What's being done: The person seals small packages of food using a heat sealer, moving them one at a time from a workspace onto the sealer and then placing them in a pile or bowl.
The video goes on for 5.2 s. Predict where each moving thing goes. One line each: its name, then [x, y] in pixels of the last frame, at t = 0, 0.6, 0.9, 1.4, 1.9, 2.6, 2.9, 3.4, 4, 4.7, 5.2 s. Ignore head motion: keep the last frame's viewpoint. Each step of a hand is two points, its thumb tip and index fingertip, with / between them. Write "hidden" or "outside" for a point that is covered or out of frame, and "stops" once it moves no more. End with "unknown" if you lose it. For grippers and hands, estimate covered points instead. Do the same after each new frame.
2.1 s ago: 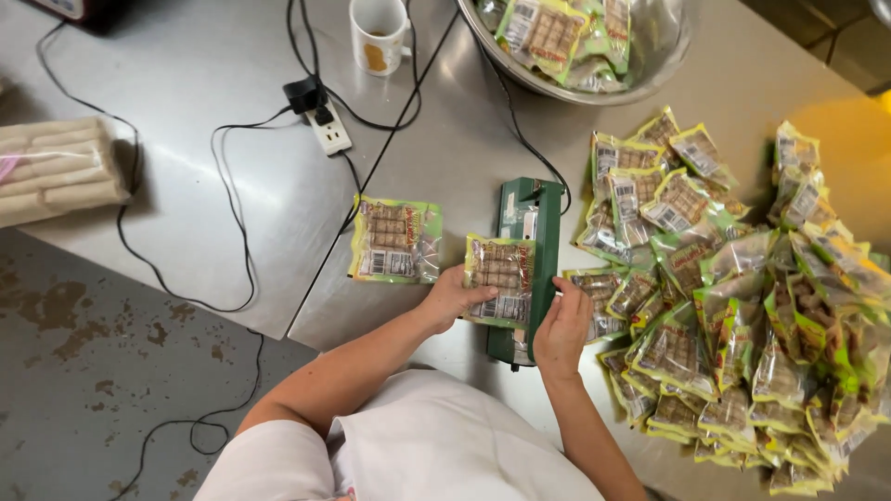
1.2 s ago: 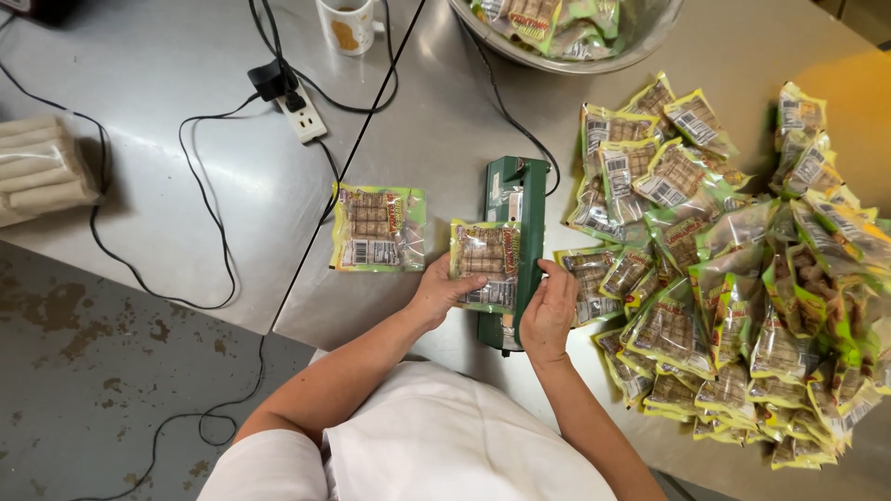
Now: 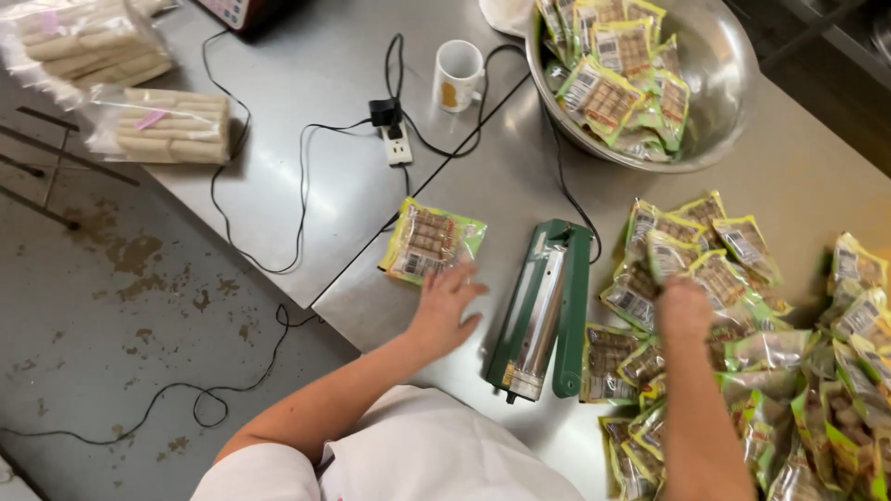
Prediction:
green and yellow snack packet: [671, 259] [509, 296] [518, 323] [517, 312] [516, 308] [491, 304] [435, 245] [427, 241] stops
green and yellow snack packet: [661, 227] [661, 227] [661, 227] [661, 227] [661, 227] [661, 227] [662, 236] [601, 235] [510, 337] [522, 308] [517, 309]
left hand: [478, 319]/[486, 292] [488, 310]/[491, 293] [505, 334]/[509, 319] [513, 322]/[513, 309] [516, 319]/[511, 307] [476, 317]/[471, 288] [425, 264]/[407, 206] [496, 257]/[540, 291] [505, 335]/[509, 324] [521, 315]/[524, 300] [518, 315]/[522, 301]
right hand: [672, 296]/[672, 296] [553, 355]/[551, 348] [584, 326]/[585, 307] [567, 338]/[562, 314] [569, 339]/[563, 314] [627, 294]/[631, 289] [621, 267]/[638, 258] [674, 234]/[665, 239] [571, 334]/[577, 311] [623, 295]/[616, 291] [563, 341]/[560, 318]

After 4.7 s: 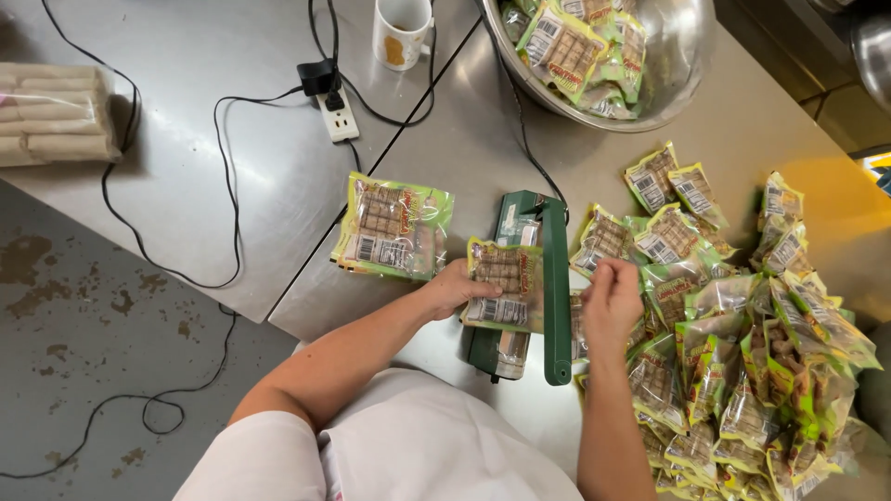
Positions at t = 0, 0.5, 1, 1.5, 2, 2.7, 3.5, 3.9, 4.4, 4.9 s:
green and yellow snack packet: [504, 287] [498, 287] [495, 285] [494, 284] [473, 296] [414, 224] [404, 226] stops
green and yellow snack packet: hidden hidden hidden hidden hidden [723, 283] [484, 324] [500, 294] [490, 298] [487, 297]
left hand: [506, 296]/[505, 278] [501, 295]/[502, 278] [500, 294]/[500, 277] [497, 292]/[497, 273] [466, 302]/[456, 271] [421, 256]/[416, 207] [473, 338]/[478, 320] [500, 313]/[499, 289] [499, 302]/[496, 289] [501, 301]/[498, 286]
right hand: [606, 266]/[599, 262] [551, 319]/[546, 296] [552, 314]/[544, 292] [555, 316]/[546, 293] [619, 337]/[615, 326] [709, 302]/[712, 309] [571, 309]/[576, 283] [560, 317]/[556, 291] stops

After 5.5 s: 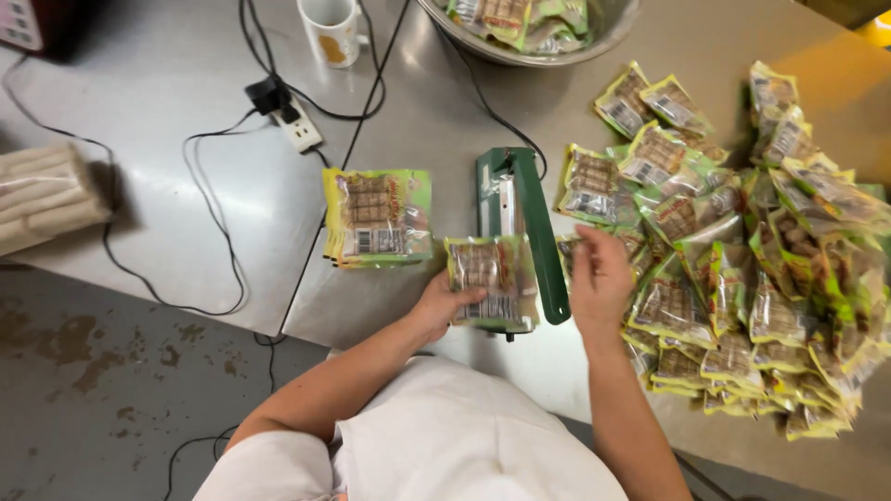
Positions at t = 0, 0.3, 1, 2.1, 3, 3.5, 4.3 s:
green heat sealer with hinged arm: [526, 239] [526, 239] [526, 239] [530, 254] [516, 249] [514, 246] [537, 270]
green and yellow snack packet: [489, 283] [422, 237] [371, 207] [375, 215] stops
green and yellow snack packet: [678, 217] [678, 217] [672, 209] [493, 280] [482, 280] [481, 275] [413, 319]
left hand: [488, 295]/[479, 272] [426, 266]/[386, 218] [411, 218]/[391, 184] [488, 296]/[482, 261] [493, 294]/[470, 257] [491, 285]/[481, 263] [417, 332]/[402, 308]
right hand: [579, 247]/[573, 229] [581, 261]/[577, 252] [639, 201]/[650, 200] [541, 279]/[550, 239] [538, 284]/[532, 255] [536, 281]/[533, 251] [587, 281]/[582, 273]

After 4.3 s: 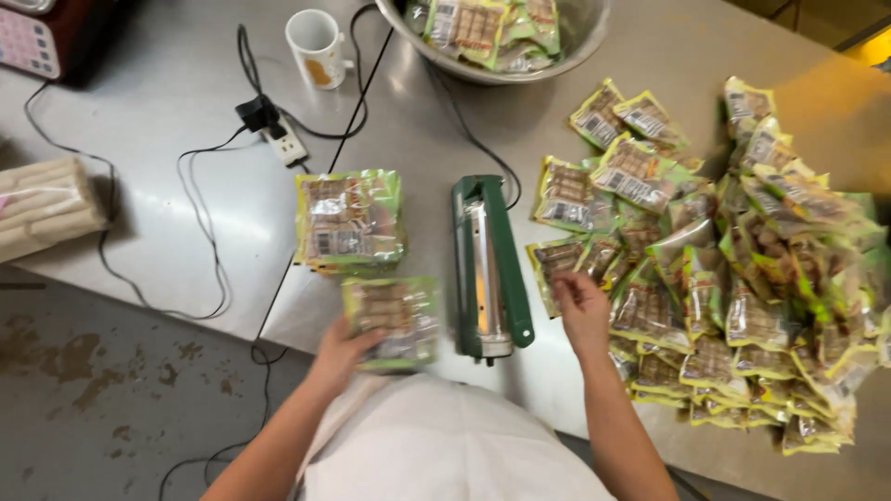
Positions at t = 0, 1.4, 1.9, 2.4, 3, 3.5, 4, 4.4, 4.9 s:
green and yellow snack packet: [391, 321] [347, 313] [347, 313] [347, 313] [347, 313] [347, 313] hidden hidden hidden
green and yellow snack packet: [568, 195] [472, 293] [480, 281] [468, 287] [469, 289] [465, 283] [353, 307] stops
green and yellow snack packet: [636, 173] [636, 173] [636, 173] [636, 173] [636, 173] [636, 173] [636, 173] [641, 170] [538, 191]
left hand: [392, 332]/[380, 310] [449, 317]/[448, 303] [468, 302]/[463, 276] [466, 301]/[459, 274] [466, 295]/[452, 269] [466, 290]/[453, 272] [361, 323]/[318, 275] [356, 300]/[305, 268] [407, 269]/[400, 245]
right hand: [560, 281]/[555, 274] [497, 341]/[498, 337] [525, 286]/[517, 270] [516, 288]/[506, 269] [516, 288]/[507, 269] [516, 288]/[507, 268] [588, 241]/[587, 241] [664, 202]/[665, 196] [585, 190]/[577, 198]

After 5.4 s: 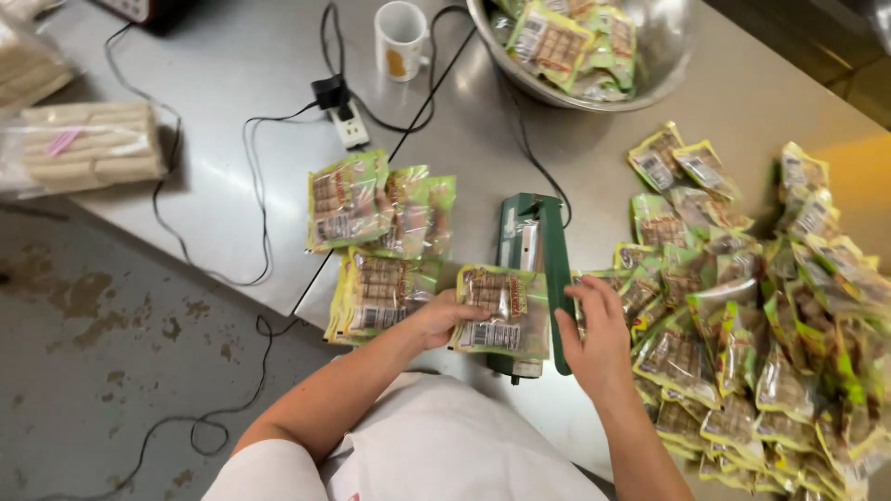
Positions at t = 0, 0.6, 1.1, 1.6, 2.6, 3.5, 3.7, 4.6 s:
green heat sealer with hinged arm: [548, 283] [533, 283] [531, 276] [532, 277] [544, 293] [549, 284] [542, 285] [534, 267]
green and yellow snack packet: [498, 312] [497, 287] [497, 284] [497, 284] [403, 272] [394, 287] stops
green and yellow snack packet: hidden hidden hidden hidden [720, 284] [503, 307] [507, 294] [498, 293]
left hand: [491, 319]/[492, 305] [499, 289]/[497, 280] [502, 289]/[494, 282] [503, 298]/[496, 277] [406, 312]/[389, 261] [496, 317]/[493, 296] [509, 298]/[505, 276] [507, 291]/[497, 274]
right hand: [562, 310]/[570, 290] [556, 302]/[550, 283] [556, 299]/[553, 279] [557, 301]/[554, 280] [698, 310]/[705, 306] [553, 299]/[570, 268] [563, 302]/[564, 275] [551, 299]/[549, 275]

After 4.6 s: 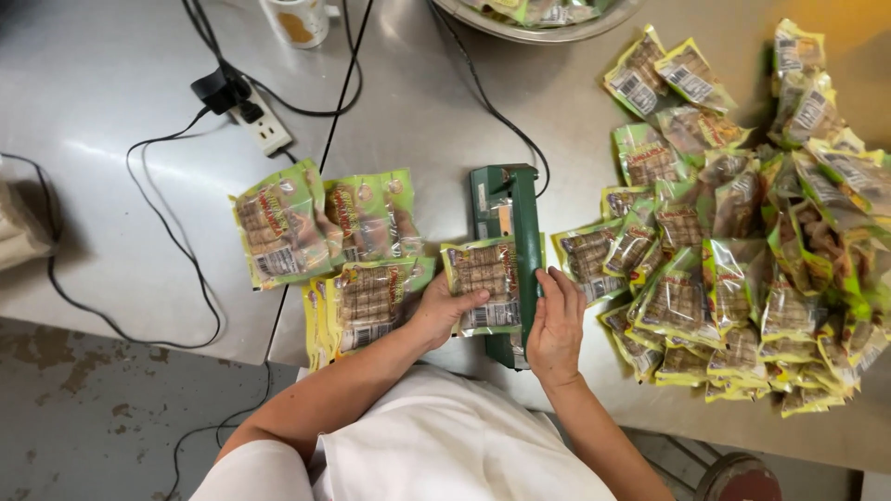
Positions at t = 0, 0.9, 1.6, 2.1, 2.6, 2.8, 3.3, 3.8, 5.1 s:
green heat sealer with hinged arm: [519, 264] [532, 293] [532, 293] [532, 293] [539, 280] [540, 279] [525, 273] [523, 270] [566, 278]
green and yellow snack packet: [484, 285] [456, 304] [343, 252] stops
green and yellow snack packet: hidden hidden [728, 201] [712, 246] [493, 354] [499, 321] [488, 294] [484, 291] [501, 309]
left hand: [495, 292]/[479, 266] [452, 329]/[431, 293] [476, 332]/[478, 313] [428, 353]/[434, 340] [484, 359]/[452, 346] [492, 329]/[481, 300] [487, 294]/[475, 271] [492, 297]/[478, 271] [496, 322]/[467, 286]
right hand: [545, 299]/[538, 271] [685, 237]/[718, 235] [720, 231]/[722, 227] [713, 257]/[734, 262] [549, 305]/[558, 275] [564, 301]/[571, 269] [552, 303]/[544, 277] [548, 302]/[540, 275] [626, 289]/[617, 279]

